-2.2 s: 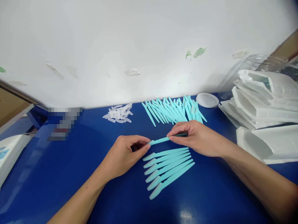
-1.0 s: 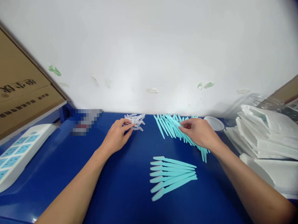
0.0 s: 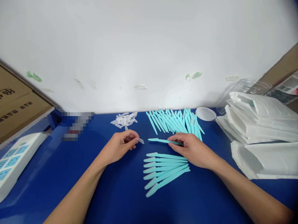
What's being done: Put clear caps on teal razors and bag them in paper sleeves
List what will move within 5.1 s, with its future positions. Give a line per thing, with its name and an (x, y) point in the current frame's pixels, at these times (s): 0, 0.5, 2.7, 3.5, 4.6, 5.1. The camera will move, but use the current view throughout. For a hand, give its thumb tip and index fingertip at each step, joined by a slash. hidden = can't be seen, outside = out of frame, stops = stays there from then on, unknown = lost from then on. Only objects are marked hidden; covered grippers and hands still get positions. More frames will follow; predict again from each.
teal razor: (166, 156) (166, 156) (166, 156) (166, 156) (175, 169) (170, 169)
teal razor: (168, 142) (168, 141) (166, 154) (166, 154) (176, 165) (171, 164)
clear cap: (141, 141) (145, 140) (152, 161) stops
teal razor: hidden hidden (151, 124) (166, 141) (175, 161) (171, 160)
clear cap: hidden hidden (130, 138) (144, 140) hidden (154, 158)
bunch of capped teal razors: (165, 172) (165, 172) (165, 172) (165, 172) (175, 183) (169, 189)
left hand: (140, 138)/(139, 140) (142, 142)/(142, 145) (130, 140)/(131, 140) (144, 140)/(143, 139) (177, 209)/(180, 165) (127, 127)/(129, 121)
right hand: (170, 142)/(167, 146) (171, 143)/(168, 146) (154, 128)/(153, 129) (167, 139)/(170, 146) (166, 130)/(170, 135) (156, 121)/(156, 124)

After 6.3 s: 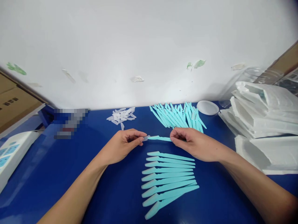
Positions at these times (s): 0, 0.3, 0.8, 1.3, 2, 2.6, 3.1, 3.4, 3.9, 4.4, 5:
teal razor: (171, 156) (171, 156) (171, 156) (171, 156) (171, 156) (171, 156) (171, 156) (171, 156) (171, 156) (173, 157) (167, 161)
teal razor: (169, 139) (169, 143) (168, 148) (166, 151) (166, 151) (166, 151) (166, 151) (166, 151) (166, 151) (169, 150) (166, 155)
clear cap: (145, 138) (151, 143) (151, 149) (148, 153) stops
teal razor: hidden hidden hidden hidden (157, 119) (157, 127) (167, 137) (166, 139) (165, 145) (168, 147) (165, 151)
clear cap: hidden hidden hidden (121, 127) (125, 129) (132, 132) (141, 135) (147, 138) (149, 146) (148, 148) (147, 150)
bunch of capped teal razors: (169, 187) (169, 187) (169, 187) (169, 187) (169, 187) (169, 187) (169, 187) (169, 187) (169, 187) (175, 183) (164, 186)
left hand: (145, 139)/(148, 138) (149, 142)/(152, 141) (149, 148)/(154, 148) (122, 127)/(121, 126) (127, 130)/(128, 126) (132, 130)/(133, 130) (139, 133)/(139, 141) (147, 136)/(146, 145) (158, 159)/(155, 142) (180, 214)/(178, 159) (142, 140)/(147, 127)
right hand: (171, 140)/(176, 145) (169, 143)/(173, 150) (167, 147)/(169, 154) (164, 124)/(167, 125) (154, 119)/(158, 120) (160, 129)/(159, 131) (166, 138)/(162, 138) (164, 141)/(161, 141) (163, 144)/(159, 145) (166, 117)/(168, 116) (174, 112)/(173, 117)

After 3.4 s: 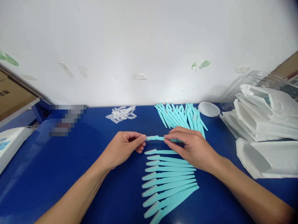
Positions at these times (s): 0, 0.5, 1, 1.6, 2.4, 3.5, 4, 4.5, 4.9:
teal razor: (168, 139) (166, 146) (170, 147) (166, 151) stops
clear cap: (150, 138) (151, 147) (150, 149) (149, 151) stops
teal razor: hidden hidden hidden (171, 110) (168, 135) (166, 144) stops
clear cap: hidden hidden hidden hidden (138, 129) (149, 147) stops
teal razor: hidden hidden hidden hidden hidden hidden (172, 118) (168, 128) (166, 129)
bunch of capped teal razors: (169, 191) (169, 191) (176, 185) (166, 188) stops
left hand: (148, 136)/(147, 145) (159, 160)/(156, 142) (183, 218)/(180, 160) (144, 141)/(149, 127) (138, 126)/(136, 127) (152, 148)/(156, 143) (127, 123)/(130, 117) (135, 130)/(137, 128) (136, 130)/(137, 129)
right hand: (166, 142)/(163, 141) (165, 144)/(161, 146) (167, 117)/(170, 116) (176, 113)/(175, 118) (170, 137)/(170, 139) (171, 142)/(169, 145) (171, 119)/(169, 124) (173, 131)/(170, 131) (170, 132)/(166, 130)

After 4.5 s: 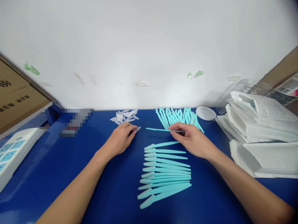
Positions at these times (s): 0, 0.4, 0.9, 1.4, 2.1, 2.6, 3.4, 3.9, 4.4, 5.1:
teal razor: (166, 130) (164, 131) (162, 131) (161, 130) (164, 137) (162, 156) stops
clear cap: (138, 129) (139, 131) (137, 133) (137, 133) (148, 139) (145, 160) stops
teal razor: hidden hidden hidden hidden hidden hidden (162, 123) (170, 131) (169, 137) (167, 139)
clear cap: hidden hidden hidden hidden hidden hidden (134, 126) (133, 131) (144, 127) (147, 133)
left hand: (136, 131)/(139, 130) (138, 131)/(138, 131) (135, 133)/(137, 132) (134, 130)/(135, 129) (147, 137)/(148, 135) (135, 130)/(137, 128) (134, 127)/(135, 127) (133, 133)/(135, 130) (143, 125)/(142, 126) (146, 131)/(145, 131)
right hand: (170, 132)/(169, 133) (168, 133)/(164, 131) (168, 134)/(163, 131) (169, 133)/(164, 130) (167, 139)/(160, 139) (169, 137)/(169, 138) (163, 123)/(162, 128) (174, 132)/(178, 138) (171, 136)/(175, 143) (170, 137)/(174, 144)

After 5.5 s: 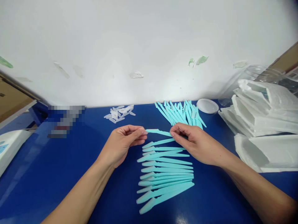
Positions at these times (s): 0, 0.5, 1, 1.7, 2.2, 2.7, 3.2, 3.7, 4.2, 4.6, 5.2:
teal razor: (167, 134) (168, 140) (163, 149) (163, 149) (163, 149) (163, 149) hidden hidden hidden hidden hidden
clear cap: (150, 131) (152, 139) (146, 154) (146, 154) (146, 154) (146, 154) hidden hidden hidden hidden hidden
teal razor: hidden hidden hidden (162, 115) (164, 126) (165, 132) (165, 149) stops
clear cap: hidden hidden hidden (116, 126) (136, 128) (142, 134) (150, 149) stops
teal razor: hidden hidden hidden hidden hidden hidden hidden (164, 113) (160, 120) (160, 119) (166, 131)
clear cap: hidden hidden hidden hidden hidden hidden hidden hidden (126, 123) (132, 126) (140, 130)
left hand: (144, 129)/(142, 129) (152, 137)/(152, 140) (124, 123)/(122, 125) (115, 128)/(115, 128) (135, 128)/(136, 133) (141, 133)/(143, 136) (149, 149)/(151, 154) (118, 121)/(121, 116) (126, 125)/(127, 123) (129, 125)/(130, 123) (139, 130)/(141, 128)
right hand: (172, 134)/(175, 140) (168, 138)/(170, 145) (163, 118)/(166, 114) (162, 115)/(162, 117) (168, 130)/(162, 128) (169, 137)/(162, 131) (164, 153)/(162, 153) (162, 115)/(165, 116) (160, 123)/(161, 123) (162, 122)/(160, 124) (166, 135)/(166, 138)

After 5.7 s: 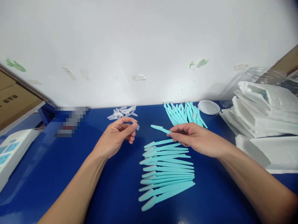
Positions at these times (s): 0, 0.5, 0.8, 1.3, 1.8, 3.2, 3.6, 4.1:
teal razor: (169, 133) (169, 137) (168, 140) (166, 151) (164, 148) (164, 148) hidden hidden
clear cap: (137, 127) (146, 133) (152, 139) (152, 152) (148, 151) (148, 151) hidden hidden
teal razor: hidden hidden hidden hidden (178, 120) (169, 136) (169, 141) (166, 141)
clear cap: hidden hidden hidden hidden hidden (144, 132) (153, 140) (151, 144)
left hand: (138, 125)/(137, 125) (144, 133)/(146, 133) (150, 138)/(153, 139) (151, 151)/(150, 155) (114, 122)/(117, 117) (144, 132)/(142, 131) (153, 140)/(152, 139) (162, 171)/(167, 146)
right hand: (169, 135)/(169, 140) (169, 138)/(171, 146) (169, 142)/(171, 151) (164, 150)/(163, 155) (177, 120)/(178, 122) (171, 136)/(174, 141) (168, 142)/(169, 147) (177, 126)/(178, 127)

